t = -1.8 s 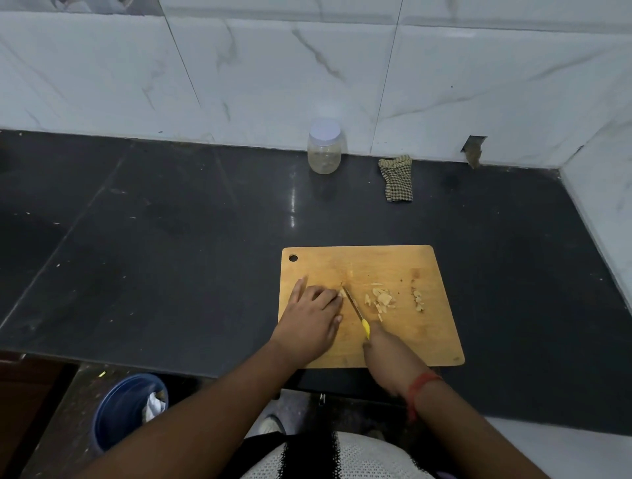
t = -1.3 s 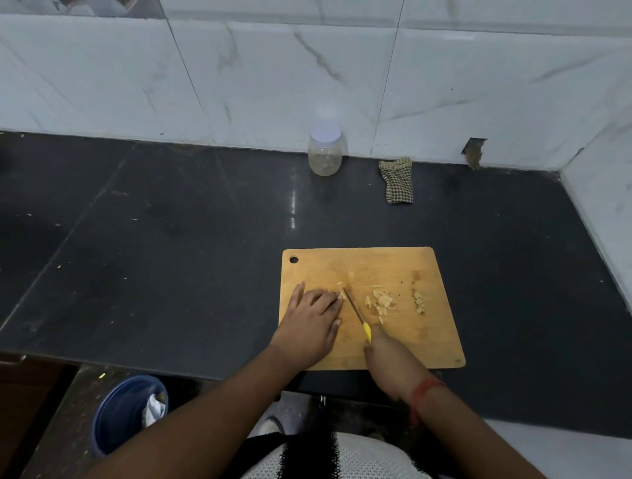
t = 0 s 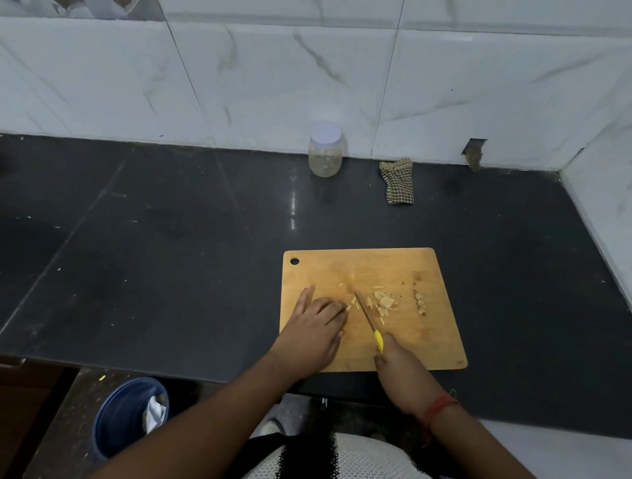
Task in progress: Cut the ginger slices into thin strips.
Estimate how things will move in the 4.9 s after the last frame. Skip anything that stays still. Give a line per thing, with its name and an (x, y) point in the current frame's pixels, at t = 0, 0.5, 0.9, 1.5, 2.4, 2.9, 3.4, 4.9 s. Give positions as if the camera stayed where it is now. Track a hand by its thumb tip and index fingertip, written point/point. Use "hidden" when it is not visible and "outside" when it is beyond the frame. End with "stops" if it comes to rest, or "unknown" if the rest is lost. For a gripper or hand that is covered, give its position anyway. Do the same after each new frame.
yellow-handled knife: (373, 327) (369, 330) (368, 333) (367, 333) (369, 335) (376, 337) (374, 349) (352, 313)
ginger slice: hidden hidden hidden hidden hidden (320, 321) (321, 322) (330, 300)
left hand: (341, 332)/(345, 312) (346, 333)/(345, 308) (347, 332)/(346, 306) (347, 332)/(345, 307) (345, 330)/(346, 302) (314, 325)/(312, 304) (317, 335)/(308, 328) (329, 294)/(326, 299)
right hand: (376, 351)/(372, 343) (372, 350)/(372, 347) (379, 360)/(373, 353) (376, 358)/(370, 352) (375, 359)/(371, 347) (381, 361)/(378, 349) (375, 373)/(375, 360) (354, 330)/(356, 323)

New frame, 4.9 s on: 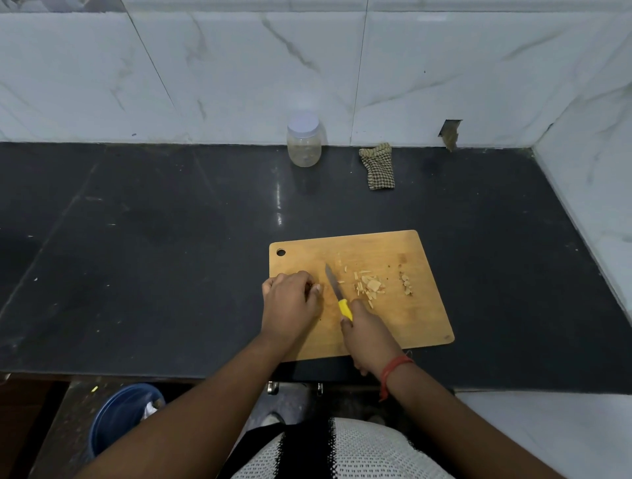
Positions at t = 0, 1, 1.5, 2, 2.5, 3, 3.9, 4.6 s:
yellow-handled knife: (341, 298) (354, 299) (362, 301) (355, 304) (350, 305) (364, 327) (361, 316) (360, 322)
ginger slice: (318, 287) (337, 286) stops
left hand: (317, 282)/(315, 287) (337, 278)/(336, 282) (326, 296)/(327, 284) (330, 312)/(333, 292) (328, 311)/(332, 293) (328, 311)/(332, 291) (328, 311)/(333, 291) (328, 316)/(337, 294)
right hand: (344, 314)/(345, 308) (357, 317)/(353, 307) (365, 314)/(366, 323) (363, 327)/(362, 308) (361, 329)/(360, 312) (376, 357)/(371, 334) (368, 340)/(367, 331) (370, 347)/(366, 330)

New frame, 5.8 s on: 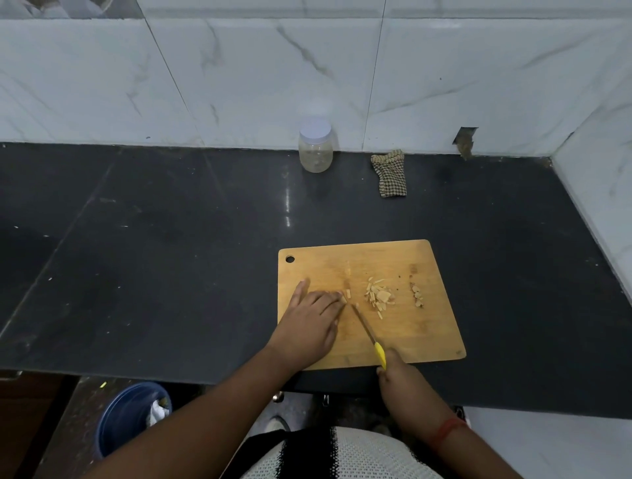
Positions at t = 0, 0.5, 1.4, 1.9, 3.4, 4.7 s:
yellow-handled knife: (374, 341) (359, 319) (370, 336) (371, 323) (377, 352) (381, 354)
right hand: (379, 365)/(376, 354) (369, 346)/(365, 336) (378, 364)/(375, 348) (380, 349)/(378, 334) (383, 377)/(388, 362) (380, 378)/(388, 372)

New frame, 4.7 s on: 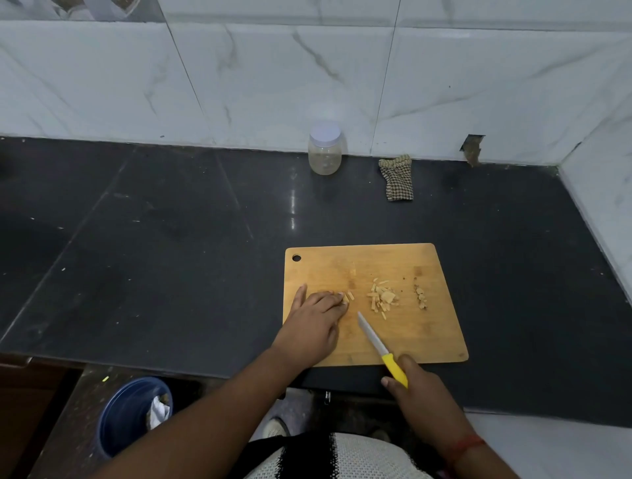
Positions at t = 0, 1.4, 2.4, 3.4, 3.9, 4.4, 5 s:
yellow-handled knife: (384, 353) (359, 321) (357, 323) (362, 331) (371, 330) (378, 329) (370, 335)
ginger slice: hidden hidden hidden (325, 315) (330, 314) (339, 299) hidden
left hand: (333, 320)/(346, 301) (332, 321)/(344, 302) (332, 324)/(343, 303) (318, 318)/(323, 296) (335, 319)/(328, 308) (346, 301)/(335, 289) (326, 298)/(328, 289)
right hand: (382, 376)/(390, 370) (367, 375)/(384, 384) (365, 352)/(365, 346) (368, 362)/(368, 349) (373, 359)/(373, 347) (381, 356)/(380, 347) (373, 361)/(373, 347)

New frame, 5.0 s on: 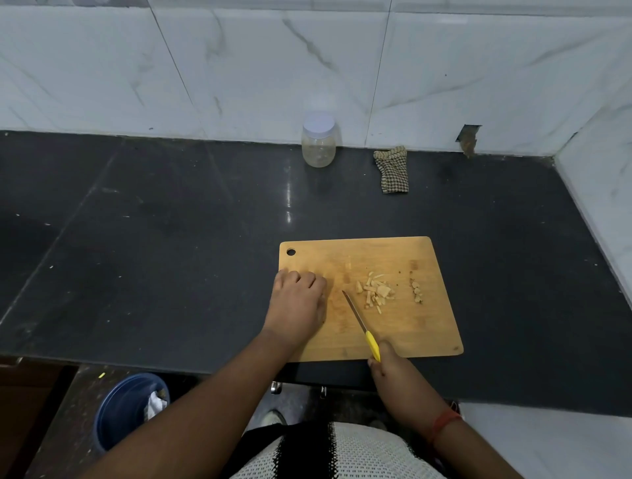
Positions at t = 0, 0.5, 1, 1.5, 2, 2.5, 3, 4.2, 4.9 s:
yellow-handled knife: (365, 330) (368, 333) (368, 333) (373, 325) (363, 316) (372, 336) (367, 333) (365, 336) (369, 341)
ginger slice: hidden hidden (322, 279) (344, 289) stops
left hand: (321, 293)/(323, 284) (310, 283)/(317, 281) (318, 275)/(318, 276) (337, 288)/(338, 275) (341, 316)/(341, 293) (341, 316)/(342, 290) (340, 315)/(342, 288) (339, 317)/(340, 291) (340, 317)/(339, 293)
right hand: (368, 356)/(369, 341) (371, 360)/(372, 346) (372, 360)/(373, 352) (375, 351)/(376, 349) (371, 342)/(371, 335) (380, 371)/(380, 350) (367, 400)/(389, 401) (374, 371)/(367, 394) (380, 369)/(377, 358)

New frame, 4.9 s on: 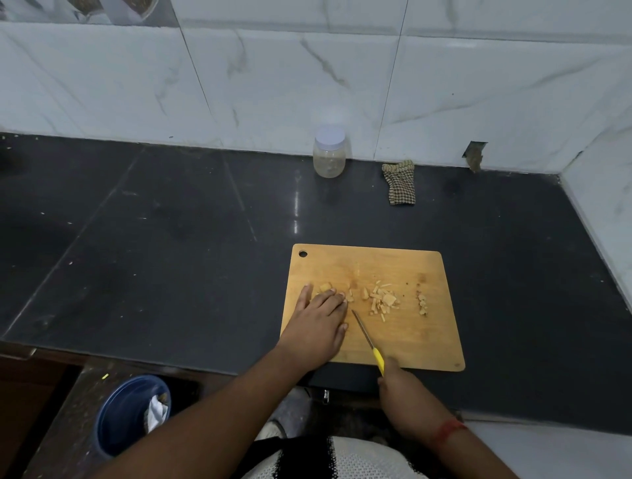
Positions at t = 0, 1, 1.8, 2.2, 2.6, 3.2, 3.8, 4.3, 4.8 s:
yellow-handled knife: (373, 347) (366, 328) (378, 311) (365, 325) (358, 317) (365, 330) (361, 322) stops
ginger slice: (326, 287) (324, 288) (339, 295) stops
left hand: (345, 321)/(345, 299) (319, 295)/(322, 282) (344, 296)/(334, 290) (343, 319)/(339, 296) (342, 322)/(341, 302) stops
right hand: (383, 375)/(381, 364) (375, 358)/(372, 348) (376, 335)/(374, 328) (370, 350)/(369, 343) (372, 345)/(369, 327) (374, 360)/(370, 341) (371, 351)/(370, 334) stops

